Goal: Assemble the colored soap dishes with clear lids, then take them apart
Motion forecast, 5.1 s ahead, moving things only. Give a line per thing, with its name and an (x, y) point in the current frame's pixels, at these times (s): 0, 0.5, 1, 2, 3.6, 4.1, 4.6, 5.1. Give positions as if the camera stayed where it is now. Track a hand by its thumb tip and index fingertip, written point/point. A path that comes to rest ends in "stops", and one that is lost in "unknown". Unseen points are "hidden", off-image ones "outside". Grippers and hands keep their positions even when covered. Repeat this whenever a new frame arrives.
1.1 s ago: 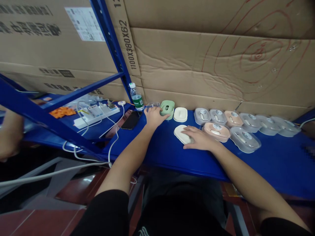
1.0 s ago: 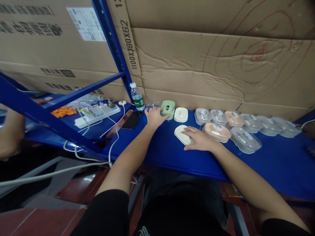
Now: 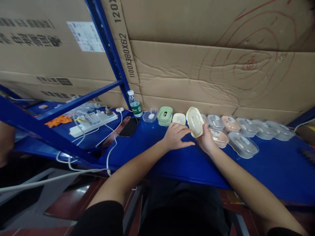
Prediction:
cream soap dish base: (195, 122) (191, 114) (181, 116) (180, 119) stops
clear plastic lid: (218, 136) (218, 136) (218, 136) hidden (190, 138) (194, 130) (146, 108) (151, 115)
pink soap dish tray: (219, 139) (219, 139) (219, 139) (206, 136) (188, 144) stops
left hand: (194, 143)/(191, 131) (188, 130)/(190, 129) (177, 122)/(181, 121) (178, 126)/(177, 125) (188, 143)/(189, 130) (184, 130)/(189, 125) (137, 111)/(136, 105) (145, 110)/(144, 112)
right hand: (204, 123)/(195, 114) (193, 126)/(190, 116) (183, 145)/(179, 134) (198, 134)/(201, 129) (188, 147)/(185, 132) (200, 126)/(198, 124) (193, 134)/(191, 126) (190, 137)/(187, 132)

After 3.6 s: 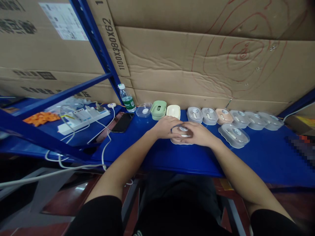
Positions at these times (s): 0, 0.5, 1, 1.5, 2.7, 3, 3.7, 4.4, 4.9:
clear plastic lid: (183, 130) (186, 122) (138, 102) (144, 109) stops
pink soap dish tray: (182, 137) (183, 139) (183, 139) (183, 139) (183, 128) (183, 129) (182, 119) (165, 98) (158, 105)
left hand: (182, 136)/(183, 124) (178, 123)/(183, 119) (129, 106)/(129, 99) (138, 105)/(138, 107) (179, 138)/(181, 119) (176, 140)/(180, 119) (174, 121)/(174, 116) (165, 111)/(158, 106) (162, 112)/(153, 109)
right hand: (182, 140)/(179, 126) (193, 119)/(192, 117) (186, 127)/(184, 120) (184, 131)/(181, 125) (180, 139)/(179, 123) (180, 137)/(179, 123) (192, 122)/(192, 117) (194, 116)/(194, 113) (183, 130)/(182, 126)

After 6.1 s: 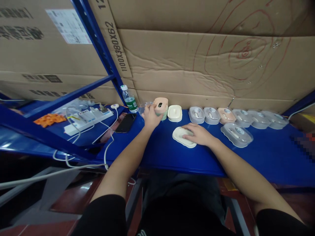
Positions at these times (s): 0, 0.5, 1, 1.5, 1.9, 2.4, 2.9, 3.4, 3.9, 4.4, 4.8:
cream soap dish base: (184, 137) (182, 132) (188, 118) (185, 111) (175, 107) (175, 111) stops
clear plastic lid: (237, 133) (237, 133) (237, 133) (237, 133) (237, 133) (237, 133) (212, 129) (187, 126) (185, 126) (190, 120) (142, 91)
gray soap dish tray: (237, 136) (237, 136) (237, 136) (237, 136) (237, 136) (237, 136) (212, 133) (186, 130) (184, 131) stops
left hand: (162, 115)/(156, 106) (165, 111)/(158, 102) (189, 137)/(185, 126) (183, 125)/(182, 124) (174, 118)/(174, 118) (173, 119)/(174, 115) (178, 122)/(178, 118) (183, 133)/(183, 122) (176, 122)/(180, 119) (181, 132)/(179, 124) (143, 101)/(141, 103)
right hand: (182, 137)/(180, 129) (185, 143)/(179, 130) (189, 121)/(191, 110) (187, 121)/(185, 113) (180, 132)/(178, 122) (186, 128)/(183, 123) (207, 130)/(212, 125) (188, 136)/(186, 121) (190, 124)/(191, 112) (202, 113)/(202, 108) (192, 121)/(193, 111)

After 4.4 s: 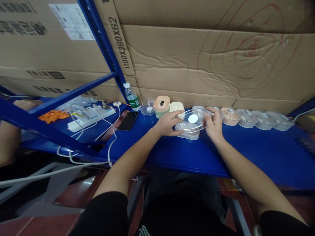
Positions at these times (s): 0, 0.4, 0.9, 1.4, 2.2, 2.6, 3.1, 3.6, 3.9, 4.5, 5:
clear plastic lid: (193, 119) (145, 88) (147, 101) (147, 105) (149, 103) (147, 106) stops
gray soap dish tray: (189, 133) (189, 133) (187, 131) (186, 131) (185, 128) (185, 125) (184, 123) (186, 117) (189, 119) (158, 93) (161, 100)
left hand: (183, 131)/(181, 122) (145, 99)/(143, 100) (145, 102)/(140, 101) (147, 105)/(144, 105) (158, 104)/(152, 96) (184, 133)/(184, 116) (182, 133)/(185, 116) (177, 120)/(178, 114) (183, 129)/(182, 111) (161, 104)/(153, 101) (164, 108)/(153, 98)
right hand: (205, 113)/(205, 107) (195, 120)/(196, 110) (191, 125)/(190, 116) (190, 126)/(189, 118) (186, 140)/(184, 124) (185, 133)/(186, 125) (188, 128)/(189, 124) (195, 122)/(196, 113) (201, 115)/(202, 115) (189, 126)/(188, 118) (184, 137)/(181, 127)

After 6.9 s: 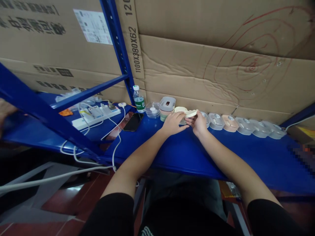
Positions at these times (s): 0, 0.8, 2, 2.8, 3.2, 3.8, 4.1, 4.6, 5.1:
cream soap dish base: (190, 114) (182, 111) stops
clear plastic lid: (205, 117) (205, 117) (196, 128) (200, 124) (148, 86) (151, 107) stops
gray soap dish tray: (206, 121) (206, 121) (197, 132) (198, 134) (198, 134) (196, 133) (194, 133) (195, 129) (194, 123)
left hand: (188, 126)/(186, 117) (180, 122)/(181, 115) (188, 133)/(188, 119) (191, 136)/(191, 127) (153, 101)/(147, 99) (152, 106)/(147, 105) (152, 104)/(150, 101) (190, 136)/(189, 122) (185, 125)/(183, 121)

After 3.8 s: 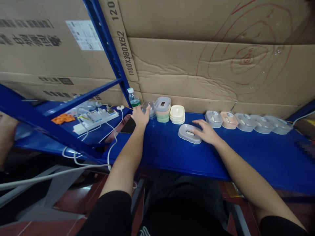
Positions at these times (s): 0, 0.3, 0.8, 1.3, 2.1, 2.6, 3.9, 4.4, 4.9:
gray soap dish tray: (190, 133) (189, 133) (189, 129) (187, 123) (169, 98) (162, 101) stops
cream soap dish base: hidden hidden (188, 135) (188, 135) (188, 135) (188, 134) (182, 117) (175, 111) (176, 111)
left hand: (148, 108)/(143, 107) (147, 106)/(145, 103) (186, 136)/(185, 122) (179, 125)/(178, 121) (170, 111)/(164, 107) (163, 107)/(154, 100) (174, 114)/(173, 108) (167, 110)/(164, 105) (170, 114)/(167, 106)
right hand: (191, 131)/(191, 123) (189, 143)/(187, 128) (189, 137)/(188, 123) (195, 127)/(195, 119) (197, 121)/(200, 113) (189, 148)/(185, 130) (192, 119)/(194, 126) (184, 111)/(184, 116) (189, 110)/(192, 115)

